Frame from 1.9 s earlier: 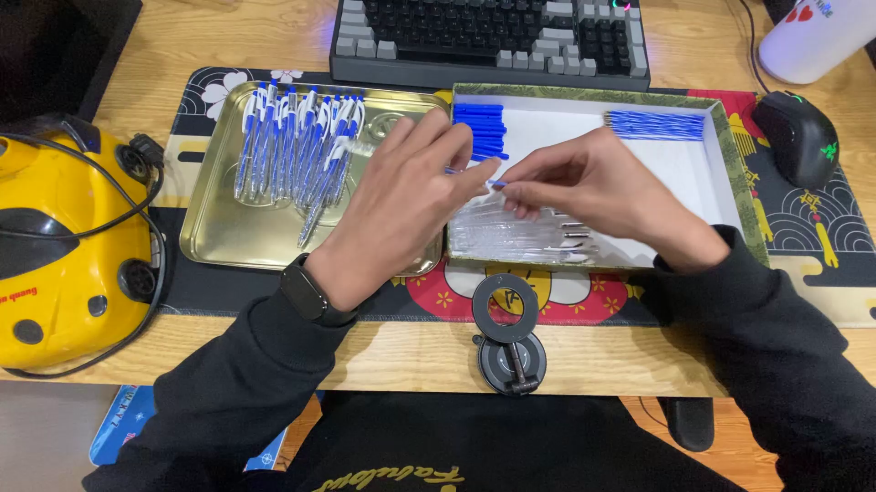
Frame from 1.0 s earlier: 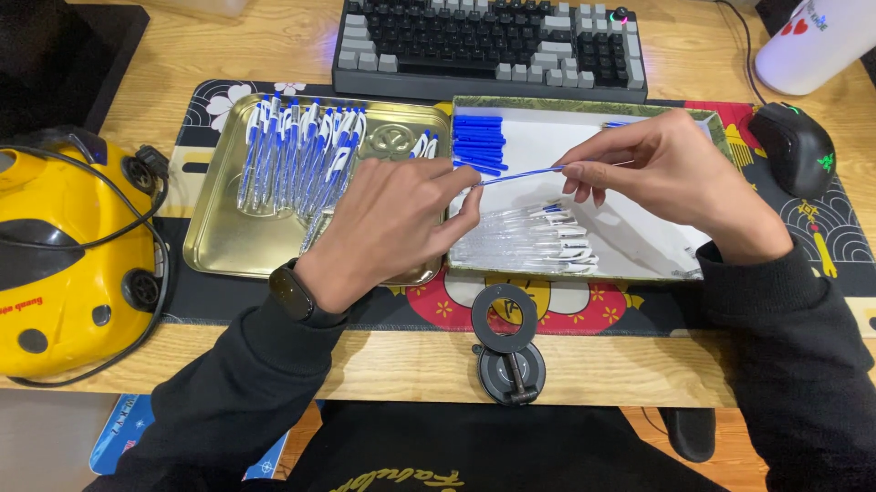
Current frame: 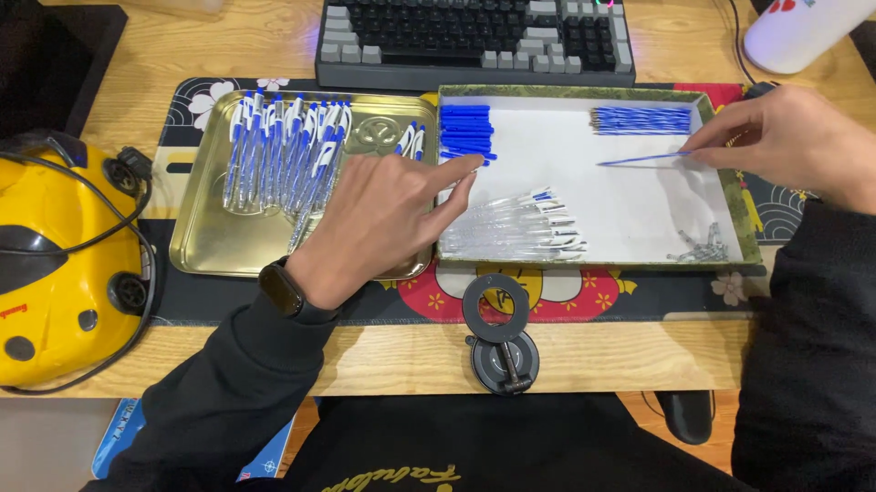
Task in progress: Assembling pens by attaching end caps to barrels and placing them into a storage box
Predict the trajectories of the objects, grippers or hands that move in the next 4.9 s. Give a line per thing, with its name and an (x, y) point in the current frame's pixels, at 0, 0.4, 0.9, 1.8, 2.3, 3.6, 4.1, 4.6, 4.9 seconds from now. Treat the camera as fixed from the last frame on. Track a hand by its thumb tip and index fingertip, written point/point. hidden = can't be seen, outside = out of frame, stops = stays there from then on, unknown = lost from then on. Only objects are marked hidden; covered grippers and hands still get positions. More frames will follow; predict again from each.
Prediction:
thin blue ink refill: (647, 159) (650, 180) (643, 136) hidden hidden hidden hidden hidden hidden
left hand: (466, 181)/(474, 168) (469, 184)/(476, 171) (469, 187)/(474, 174) (506, 222)/(502, 218) (534, 228)/(547, 165) (533, 240)/(524, 237) (400, 159)/(385, 135) (386, 169)/(395, 163) (385, 172)/(400, 165)
right hand: (698, 159)/(694, 157) (666, 151)/(666, 154) (651, 145)/(650, 151) (523, 229)/(507, 207) (650, 181)/(638, 168) (515, 202)/(508, 204) (509, 209)/(497, 204) (500, 206)/(470, 206) (532, 157)/(491, 181)

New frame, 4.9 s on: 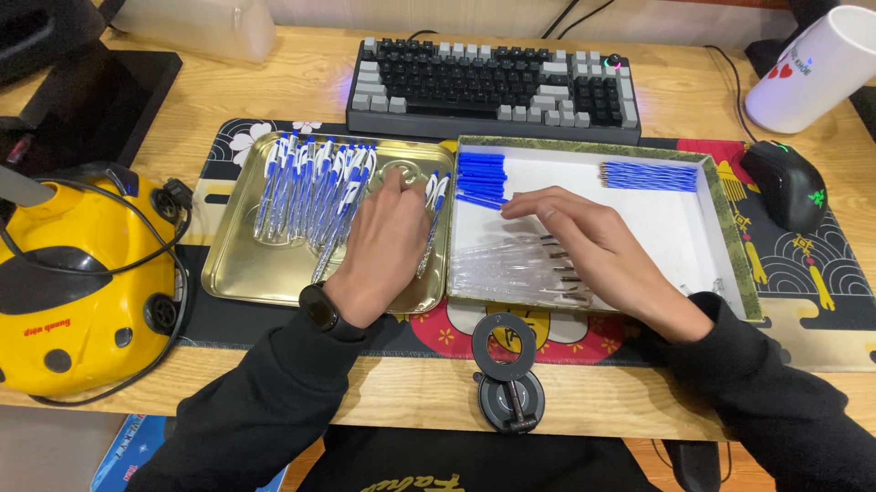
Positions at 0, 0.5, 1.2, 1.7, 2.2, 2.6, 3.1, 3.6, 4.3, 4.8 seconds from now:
clear pen with white clip: (428, 191) (456, 171) (494, 203) (501, 203) (504, 206) (512, 208) (499, 225) (482, 226) (475, 223) (470, 219)
blue pen plunger cap: hidden (480, 148) (525, 182) (526, 184) (526, 189) (541, 192) (537, 219) (534, 215) (530, 210) (543, 192)
left hand: (404, 210)/(418, 204) (438, 197)/(456, 141) (494, 217)/(508, 193) (493, 225)/(515, 193) (482, 240)/(514, 197) (473, 235)/(514, 202) (515, 229)/(520, 214) (521, 232)/(476, 240) (507, 228)/(469, 237) (493, 210)/(461, 233)
right hand: (541, 205)/(503, 224) (549, 212)/(520, 246) (505, 265)/(503, 275) (497, 262)/(504, 277) (497, 267)/(515, 286) (548, 223)/(560, 275) (537, 204)/(545, 253) (555, 203)/(549, 229) (563, 207)/(550, 204) (567, 186)/(565, 201)

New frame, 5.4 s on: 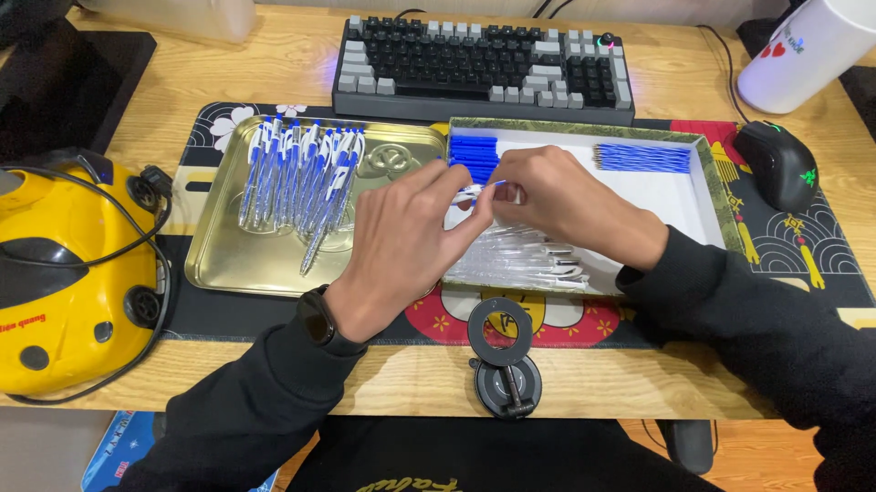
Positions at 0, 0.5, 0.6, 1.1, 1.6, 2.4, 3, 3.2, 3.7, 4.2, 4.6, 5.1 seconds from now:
clear pen with white clip: (464, 195) (467, 196) (467, 196) (452, 195) (433, 197) (418, 191) stops
thin blue ink refill: hidden hidden hidden hidden (491, 217) (526, 196) (526, 196) (531, 196) (621, 209) (634, 196) (643, 175) (645, 171)
blue pen plunger cap: (498, 184) (485, 183) (482, 183) stops
left hand: (488, 186)/(455, 210) (490, 190)/(458, 212) (488, 191)/(457, 212) (475, 201)/(453, 195) (483, 223)/(462, 216) (478, 209)/(453, 200) (484, 208)/(455, 202) stops
right hand: (498, 204)/(489, 201) (486, 195)/(489, 185) (482, 194)/(489, 183) (500, 206)/(485, 186) (496, 228)/(491, 223) (569, 198)/(569, 197) (577, 192)/(576, 196) (586, 198)/(580, 199) (678, 212)/(678, 213) (614, 240)/(608, 208) (638, 202)/(631, 191) (653, 200)/(640, 178)

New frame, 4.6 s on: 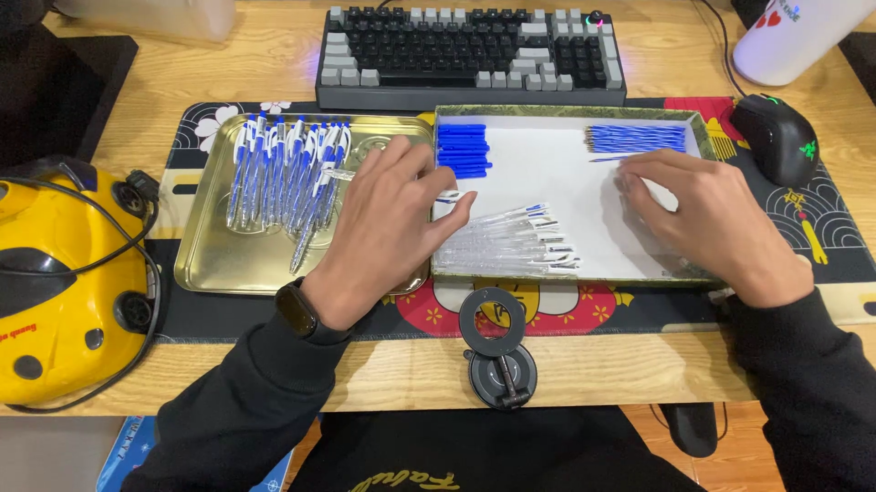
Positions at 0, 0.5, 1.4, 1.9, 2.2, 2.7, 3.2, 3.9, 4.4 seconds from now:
clear pen with white clip: (400, 186) (400, 187) (453, 207) (445, 204) (464, 218) (462, 222) (460, 222) (503, 240) (511, 237)
left hand: (470, 198)/(443, 196) (472, 200)/(444, 198) (508, 231)/(478, 219) (501, 213)/(490, 218) (507, 234)/(518, 225) (515, 247)/(491, 236) (515, 246)/(494, 235) (538, 260)/(552, 167) (521, 254)/(536, 193)
right hand: (629, 184)/(621, 174) (644, 182)/(630, 159) (541, 215)/(521, 201) (507, 243)/(487, 221) (533, 253)/(509, 225) (666, 244)/(654, 247) (687, 272)/(682, 275) (564, 235)/(550, 217) (542, 240)/(533, 225)

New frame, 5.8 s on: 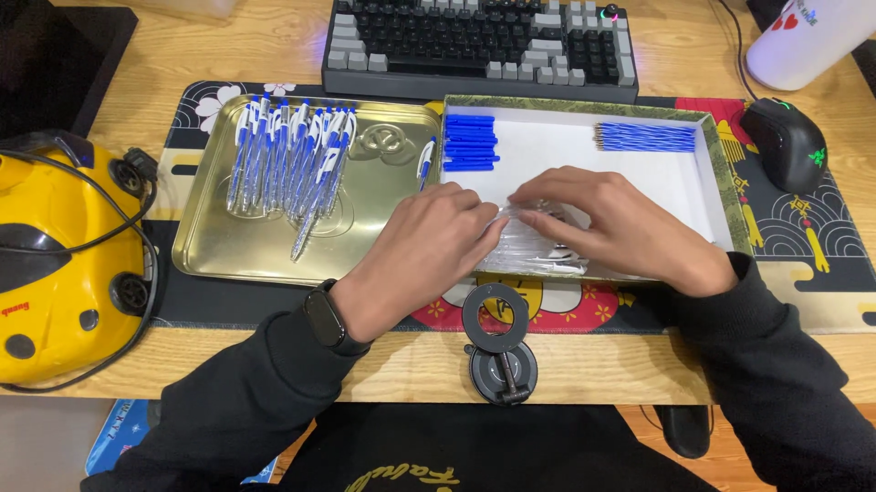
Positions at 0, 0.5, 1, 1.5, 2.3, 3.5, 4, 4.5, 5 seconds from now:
clear pen with white clip: (424, 169) (424, 169) (424, 169) (417, 173) (479, 173) (503, 186) (501, 195) (497, 203) (466, 205)
blue pen plunger cap: (434, 139) (434, 139) (434, 139) (432, 144) (514, 128) (518, 147) (545, 164) (537, 182) (523, 179)
left hand: (504, 224)/(472, 237) (451, 174)/(453, 174) (408, 181)/(408, 170) (394, 188)/(405, 189) (479, 188)/(483, 124) (478, 215)/(496, 149) (491, 197)/(498, 176) (508, 200)/(491, 196) (500, 190)/(440, 217)
right hand: (522, 220)/(509, 209) (523, 227)/(507, 215) (524, 222)/(504, 216) (525, 221)/(505, 214) (519, 224)/(499, 217) (490, 242)/(506, 260) (548, 147)/(553, 209) (542, 163)/(556, 220) (555, 170)/(535, 179)

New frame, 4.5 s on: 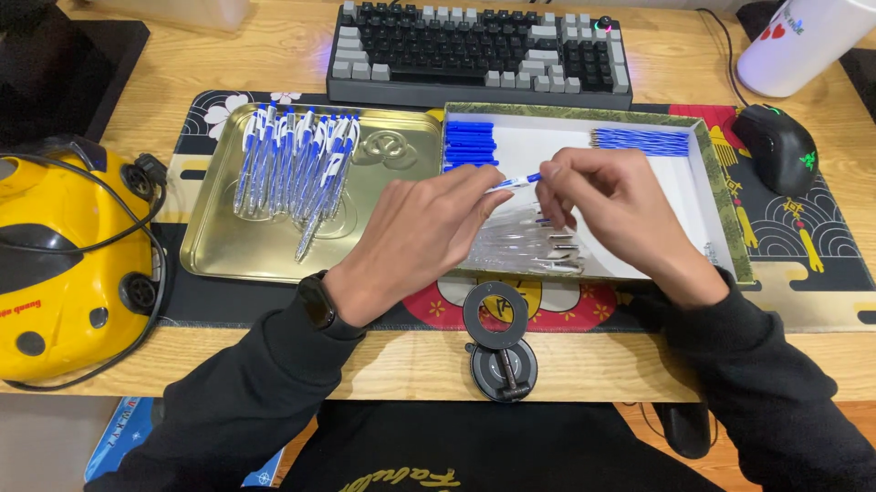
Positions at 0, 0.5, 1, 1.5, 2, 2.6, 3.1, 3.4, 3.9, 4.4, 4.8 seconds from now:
clear pen with white clip: (495, 189) (468, 189) (463, 197) (459, 194) (455, 189) (450, 184) (419, 178) (415, 175) (409, 172) stops
thin blue ink refill: hidden hidden hidden hidden hidden hidden (481, 202) (487, 195) (519, 172) (526, 166) (574, 180)
blue pen plunger cap: (534, 178) (521, 175) (523, 173) (490, 182) hidden hidden hidden hidden hidden hidden hidden
left hand: (507, 198)/(490, 195) (499, 189)/(441, 215) (493, 191)/(443, 222) (477, 191)/(467, 196) (477, 189)/(469, 194) (482, 185)/(467, 172) (461, 191)/(468, 195) (477, 212)/(476, 184) (483, 188)/(472, 173) stops
right hand: (539, 162)/(554, 217) (552, 169)/(532, 178) (541, 175)/(525, 172) (487, 194)/(491, 191) (499, 175)/(481, 178) (465, 158)/(486, 176) (486, 212)/(471, 205) (496, 208)/(486, 205) (554, 173)/(552, 175) (567, 166)/(561, 167) (621, 180)/(612, 180)

